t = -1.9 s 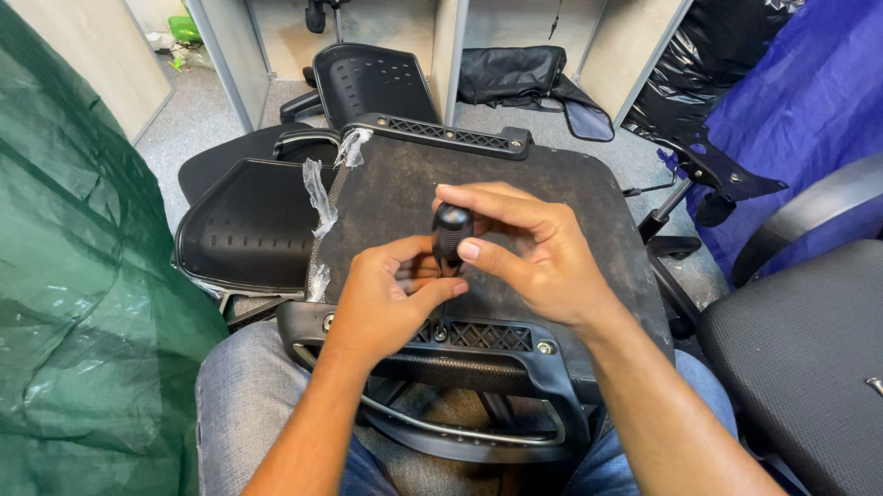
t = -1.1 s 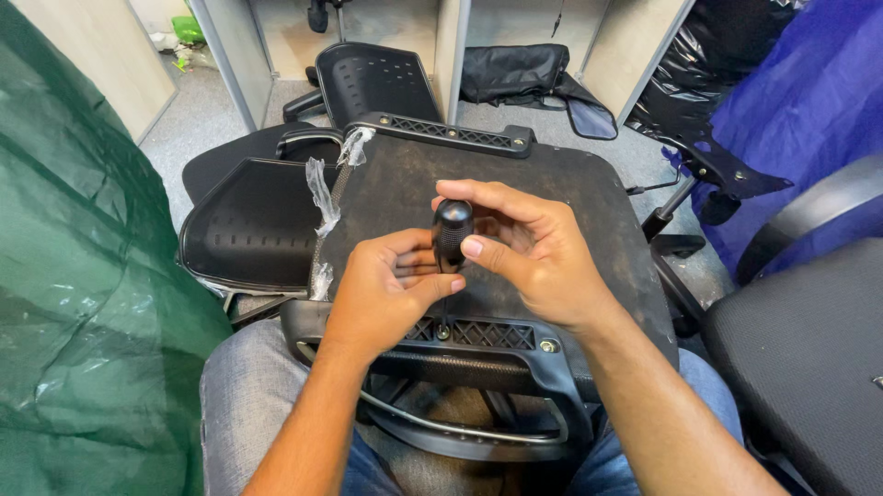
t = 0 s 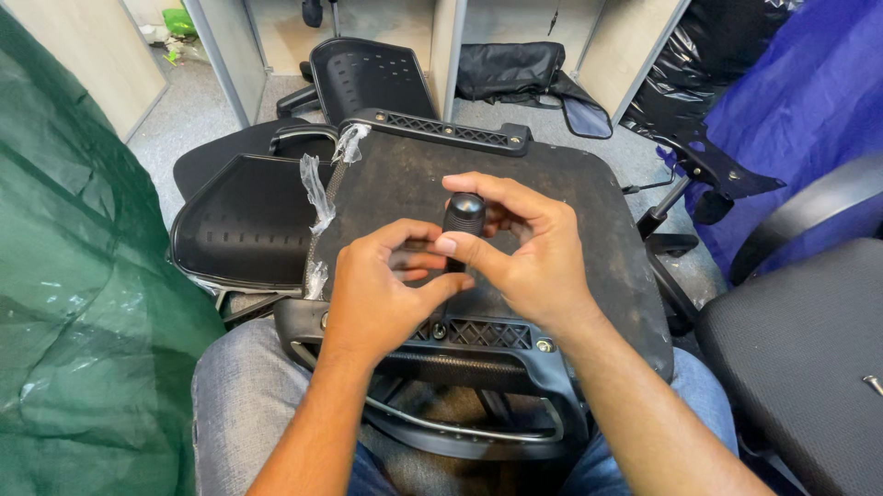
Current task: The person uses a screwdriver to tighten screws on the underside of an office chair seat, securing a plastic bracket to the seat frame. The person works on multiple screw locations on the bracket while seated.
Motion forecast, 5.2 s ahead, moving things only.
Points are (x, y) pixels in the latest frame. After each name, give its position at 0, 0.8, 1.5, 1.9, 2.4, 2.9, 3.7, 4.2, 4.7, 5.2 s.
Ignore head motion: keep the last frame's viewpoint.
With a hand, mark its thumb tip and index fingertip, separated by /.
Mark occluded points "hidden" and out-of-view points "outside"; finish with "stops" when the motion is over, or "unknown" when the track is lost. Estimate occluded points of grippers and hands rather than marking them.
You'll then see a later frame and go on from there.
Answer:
black-handled screwdriver: (461, 240) (463, 241) (458, 245) (462, 262) (449, 257) (459, 246) stops
left hand: (465, 281)/(441, 240) (464, 278)/(458, 237) (487, 264)/(470, 254) (492, 279)/(477, 278) (480, 294)/(460, 291) (484, 263)/(480, 258) (470, 288)/(453, 289) (489, 250)/(484, 229) (488, 268)/(478, 262) (489, 270)/(466, 274)
right hand: (444, 247)/(450, 186) (467, 241)/(449, 186) (451, 249)/(441, 191) (468, 272)/(446, 221) (437, 269)/(440, 212) (462, 247)/(440, 197) (447, 257)/(435, 206) (469, 241)/(437, 195) (465, 246)/(444, 210) (454, 246)/(444, 205)

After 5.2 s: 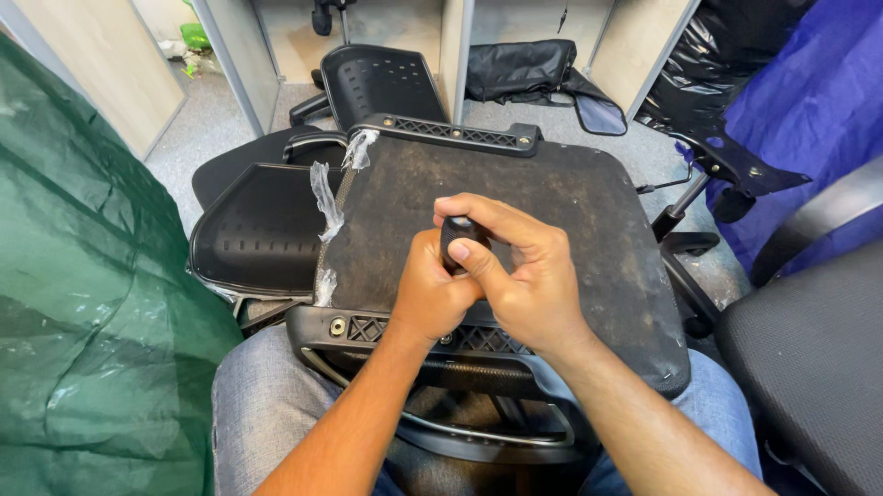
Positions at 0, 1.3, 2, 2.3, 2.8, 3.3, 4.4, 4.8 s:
black-handled screwdriver: (459, 251) (462, 253) (463, 237) (465, 246) (465, 252) (471, 241) (473, 250) (482, 242)
left hand: (494, 271)/(470, 275) (481, 297)/(463, 291) (496, 240)/(495, 241) (493, 254)/(490, 259) (489, 270)/(488, 271) (488, 289)/(487, 267) (493, 254)/(495, 240) (498, 293)/(513, 251)
right hand: (455, 248)/(445, 207) (466, 260)/(458, 208) (480, 253)/(452, 187) (472, 261)/(447, 210) (467, 272)/(451, 216) (461, 256)/(466, 194) (463, 268)/(462, 213) (464, 261)/(473, 202)

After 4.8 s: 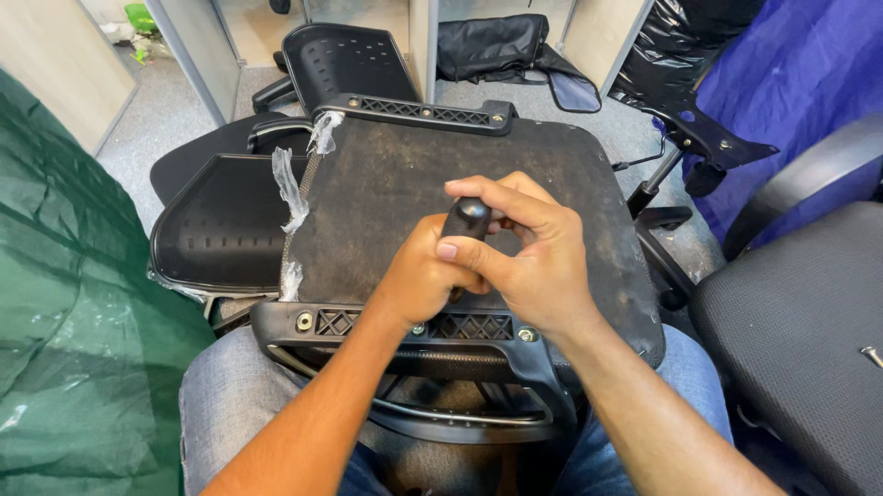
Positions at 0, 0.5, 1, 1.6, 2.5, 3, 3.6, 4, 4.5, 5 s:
black-handled screwdriver: (462, 231) (444, 234) (440, 235) (438, 243) (669, 270) (829, 325) (847, 318) stops
chair seat with armrests: (466, 242) (466, 242) (466, 242) (466, 242) (463, 258) (470, 240) (473, 224) (464, 224) (459, 231) (457, 227)
left hand: (479, 283)/(494, 240) (463, 245)/(454, 219) (453, 261)/(454, 271) (437, 283)/(454, 268) (440, 370)/(450, 307) (480, 362)/(474, 308) (524, 342)/(504, 293) (529, 350)/(525, 282) (537, 354)/(546, 296) (550, 348)/(552, 304)
right hand: (441, 252)/(448, 191) (436, 240)/(424, 183) (441, 246)/(419, 192) (413, 259)/(419, 205) (727, 220)/(752, 208) (836, 276)/(866, 273) outside outside outside outside

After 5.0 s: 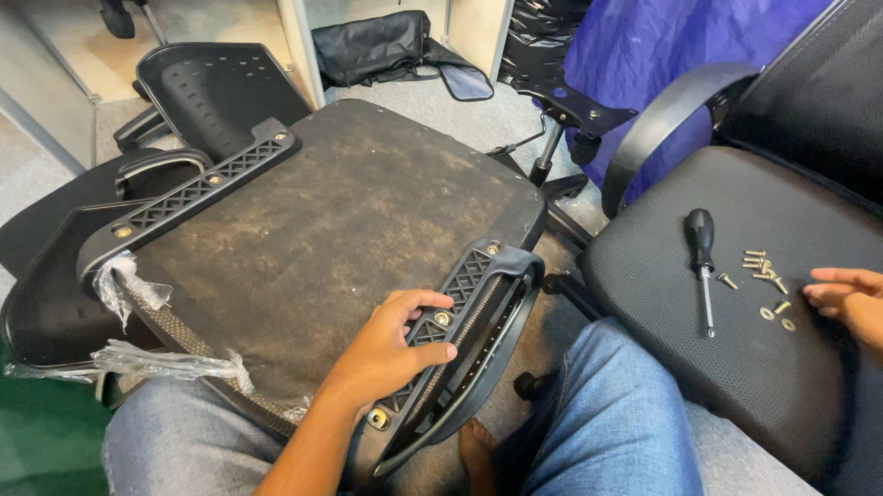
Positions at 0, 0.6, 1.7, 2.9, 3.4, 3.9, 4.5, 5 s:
black-handled screwdriver: (704, 266) (704, 266) (704, 266) (704, 266) (709, 274) (714, 281) (701, 261) (499, 288)
chair seat with armrests: (334, 248) (340, 249) (337, 265) (327, 273) (329, 269) (335, 269) stops
metal screw: (782, 306) (768, 291) (445, 340) (377, 407) hidden hidden (383, 416) (382, 423)
left hand: (453, 354)/(450, 306) (446, 368)/(446, 322) (411, 429)/(403, 351) (394, 423)/(382, 398) (380, 423)/(380, 407) (385, 417)/(375, 406) (367, 417)/(373, 376) (378, 419)/(377, 383)
right hand: (813, 285)/(809, 269) (770, 289)/(774, 292) (450, 336)/(450, 326) (403, 406)/(390, 397) (630, 256)/(642, 231) (673, 251)/(704, 226) (693, 234)/(707, 205) (521, 259)/(541, 154)

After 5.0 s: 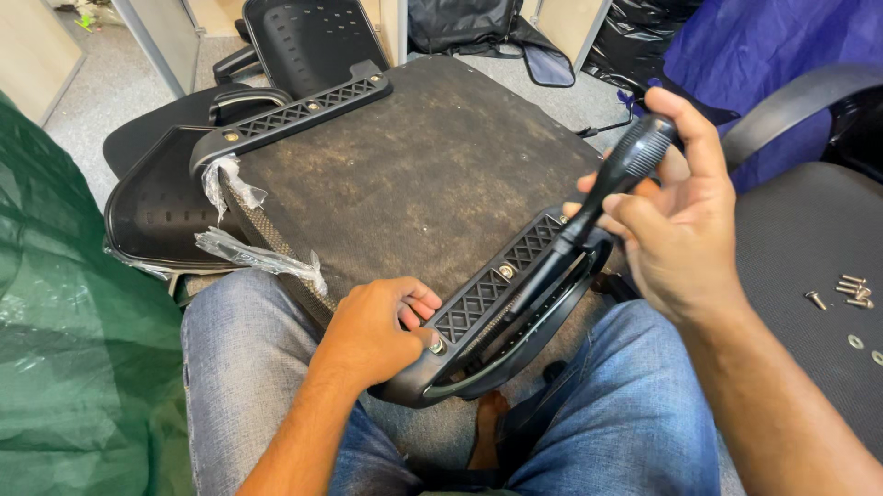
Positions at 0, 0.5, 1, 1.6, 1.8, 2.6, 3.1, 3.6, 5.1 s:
black-handled screwdriver: (579, 227) (507, 240) (483, 249) (494, 281) (501, 295) (482, 282) (500, 272) (523, 255) (513, 268)
chair seat with armrests: (419, 198) (414, 195) (414, 194) (421, 207) (420, 210) (403, 210) (400, 225) stops
left hand: (432, 340)/(435, 309) (429, 334)/(434, 304) (421, 328)/(433, 306) (432, 331)/(435, 308) (434, 330)/(433, 307) (448, 332)/(439, 313) (509, 286)/(511, 222) (561, 239)/(549, 225) (538, 295)/(523, 286)
right hand: (608, 202)/(653, 94) (522, 246)/(573, 133) (491, 273)/(526, 171) (504, 269)/(534, 174) (500, 272)/(532, 195) (494, 256)/(511, 168) (491, 258)/(513, 170) (536, 233)/(531, 165) (489, 240)/(507, 193)

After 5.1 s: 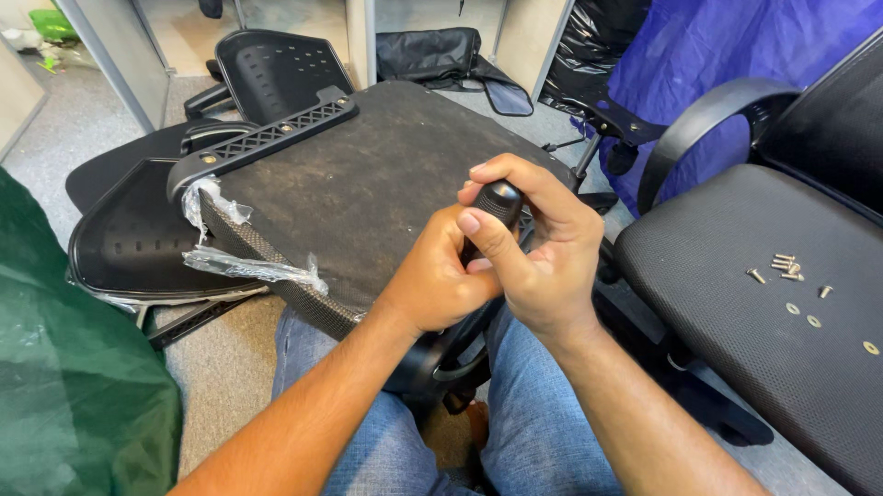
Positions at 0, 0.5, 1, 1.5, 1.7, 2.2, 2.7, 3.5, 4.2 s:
black-handled screwdriver: (488, 220) (493, 227) (477, 225) (471, 231) (470, 230) (457, 231) (464, 235) stops
left hand: (513, 267)/(499, 260) (513, 284)/(504, 257) (502, 234)/(483, 200) (501, 250)/(494, 253) (496, 270)/(490, 272) (471, 256)/(454, 227) (496, 286)/(487, 249) (481, 285)/(467, 264) (501, 233)/(496, 237)
right hand: (467, 214)/(479, 173) (532, 181)/(483, 164) (503, 182)/(460, 178) (483, 212)/(464, 177) (465, 226)/(462, 185) (450, 217)/(454, 165) (485, 216)/(455, 170) (458, 218)/(448, 185) (473, 227)/(449, 189)

